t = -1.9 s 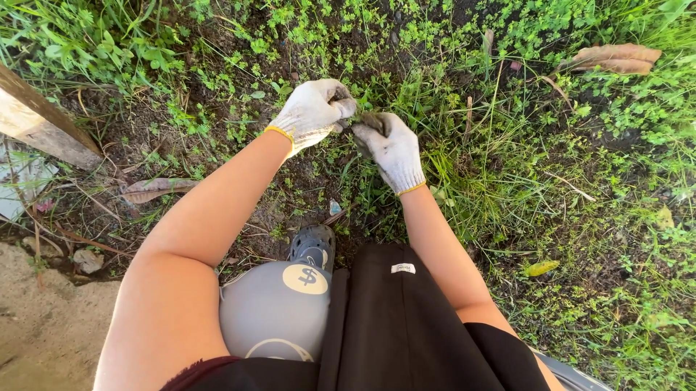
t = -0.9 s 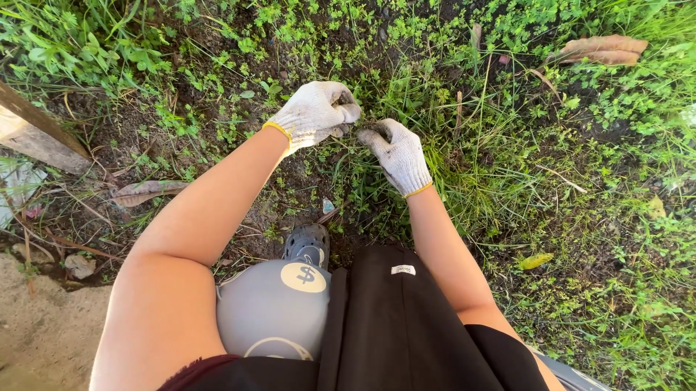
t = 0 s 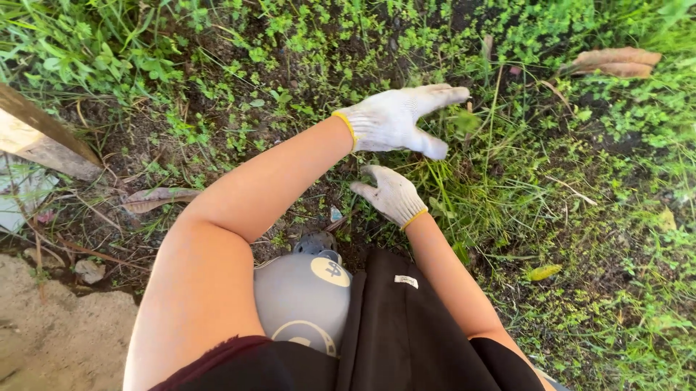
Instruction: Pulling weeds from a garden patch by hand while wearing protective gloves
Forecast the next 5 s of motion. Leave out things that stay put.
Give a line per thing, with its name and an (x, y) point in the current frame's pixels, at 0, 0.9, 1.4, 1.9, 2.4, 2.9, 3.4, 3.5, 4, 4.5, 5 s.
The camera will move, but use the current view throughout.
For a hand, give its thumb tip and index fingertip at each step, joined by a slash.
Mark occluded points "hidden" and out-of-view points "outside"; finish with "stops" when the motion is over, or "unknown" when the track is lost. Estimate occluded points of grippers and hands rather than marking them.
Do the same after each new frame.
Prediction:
small green weed sprig: hidden hidden hidden hidden hidden hidden hidden hidden hidden (294, 42) (366, 86)
left hand: (437, 145)/(463, 90) (261, 62)/(244, 80) (274, 69)/(250, 84) (266, 61)/(256, 77) (258, 69)/(252, 84) (310, 64)/(308, 85) (331, 67)/(315, 63) (321, 58)/(301, 36) (270, 46)/(273, 61) (290, 53)/(279, 69) (362, 93)/(352, 98)
right hand: (351, 184)/(363, 169) (356, 184)/(365, 174) (358, 187)/(368, 177) (364, 190)/(373, 182) (367, 190)/(377, 181) (369, 191)/(375, 181) (363, 192)/(374, 182) (363, 194)/(373, 184) (363, 193)/(371, 190) (366, 197)/(375, 189) (356, 200)/(365, 190)

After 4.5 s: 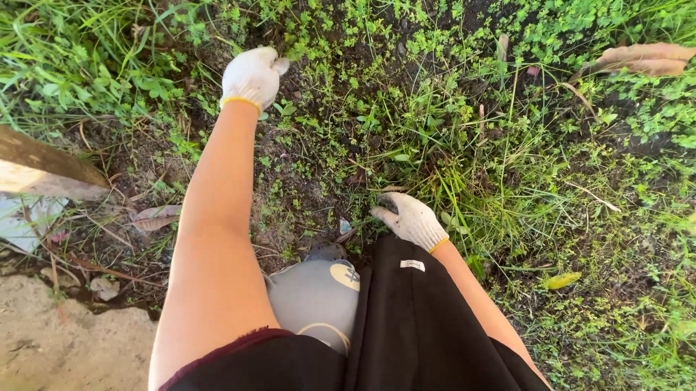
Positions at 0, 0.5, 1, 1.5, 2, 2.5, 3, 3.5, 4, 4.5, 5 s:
small green weed sprig: (291, 52) (368, 103) hidden hidden hidden hidden hidden hidden hidden hidden hidden
small weed with a soil clump: hidden hidden hidden hidden (295, 63) (315, 63) (304, 81) (309, 111) (319, 134) (321, 123) (333, 133)
left hand: (288, 63)/(278, 80) (363, 111)/(354, 115) (298, 56)/(285, 26) (291, 56)/(282, 66) (299, 71)/(292, 81) (310, 65)/(303, 74) (301, 86)/(297, 90) (308, 113)/(304, 119) (318, 134)/(321, 121) (313, 127)/(319, 115) (328, 136)/(336, 126)
right hand: (372, 209)/(381, 198) (361, 213)/(371, 200) (362, 214)/(371, 201) (365, 212)/(373, 202) (368, 211)/(376, 199) (369, 211)/(379, 198) (370, 210)/(377, 198) (345, 150)/(360, 122) (321, 152)/(326, 139) (340, 162)/(346, 145) (336, 155)/(339, 145)

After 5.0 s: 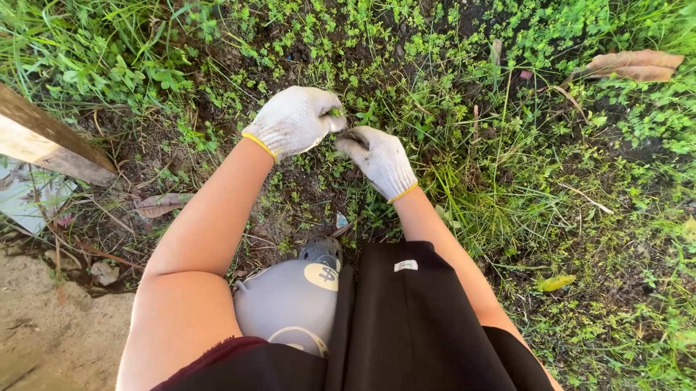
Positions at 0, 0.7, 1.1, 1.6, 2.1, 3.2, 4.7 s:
small weed with a soil clump: (338, 121) (390, 109) hidden hidden hidden hidden hidden
left hand: (333, 120)/(342, 112) (399, 118)/(394, 115) (372, 96)/(362, 46) (362, 29)/outside outside (456, 97)/(450, 58) (520, 212)/(462, 143)
right hand: (340, 144)/(344, 136) (339, 179)/(349, 159) (360, 171)/(359, 162) (372, 155)/(375, 147) (379, 149)/(379, 146) (512, 115)/(518, 115) outside

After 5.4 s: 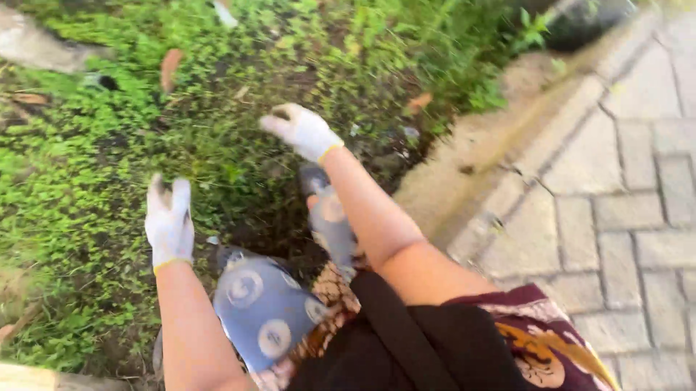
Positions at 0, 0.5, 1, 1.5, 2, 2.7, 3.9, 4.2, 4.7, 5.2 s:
leafy weed with narrow bright green leaves: (484, 96) (484, 96) (484, 96) (484, 96) hidden hidden hidden hidden (342, 107) (138, 154)
left hand: (183, 177)/(158, 176) (383, 110)/(364, 89) (461, 86)/(445, 77) (489, 53)/(463, 56) (495, 39)/(469, 46) (450, 52)/(438, 57) (430, 45)/(423, 37) (383, 49)/(381, 40) (107, 250)/(122, 223) outside/(44, 345)
right hand: (261, 122)/(274, 116) (415, 146)/(419, 147) (428, 126)/(435, 127) (463, 95)/(474, 79) (487, 97)/(490, 96) (461, 121)/(462, 130) (461, 110)/(463, 120) (439, 110)/(439, 124) (329, 91)/(343, 100) (136, 166)/(139, 139)

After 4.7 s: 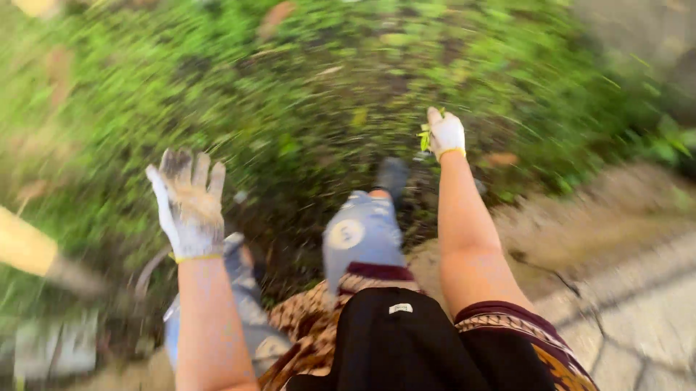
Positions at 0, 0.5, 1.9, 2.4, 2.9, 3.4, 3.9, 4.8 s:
leafy weed with narrow bright green leaves: (427, 134) (217, 87) hidden hidden hidden hidden hidden hidden
left hand: (148, 174)/(173, 153) (6, 257)/(57, 222) (34, 284)/(59, 244) unknown
right hand: (424, 113)/(431, 127) (212, 97)/(227, 72) (298, 179)/(306, 181) (298, 233)/(311, 230) (263, 219)/(278, 206) (269, 189)/(290, 154) (246, 147)/(262, 125) (91, 296)/(111, 273)

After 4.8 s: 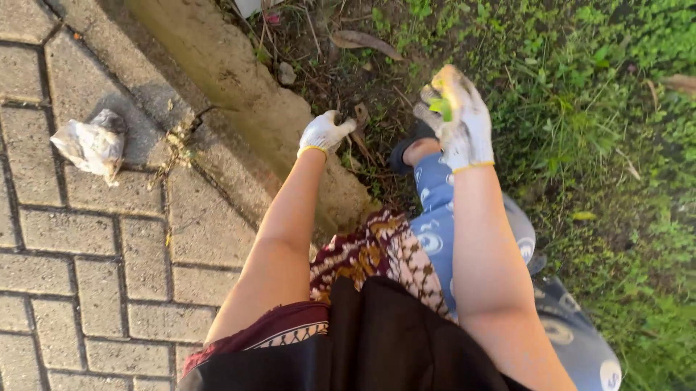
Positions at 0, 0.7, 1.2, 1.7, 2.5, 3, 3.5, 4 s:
broad-leaved green sprig: (440, 109) (453, 61) (440, 52) (438, 33) (450, 21) (444, 14) outside outside
left hand: (354, 121)/(335, 112) (380, 51)/(365, 40) outside (297, 9)/outside (311, 12)/(316, 11) outside (301, 12)/(305, 19) (335, 57)/(336, 67)
right hand: (449, 78)/(453, 71) (458, 46)/(470, 19) (450, 23)/(443, 11) (451, 6)/outside outside outside outside outside

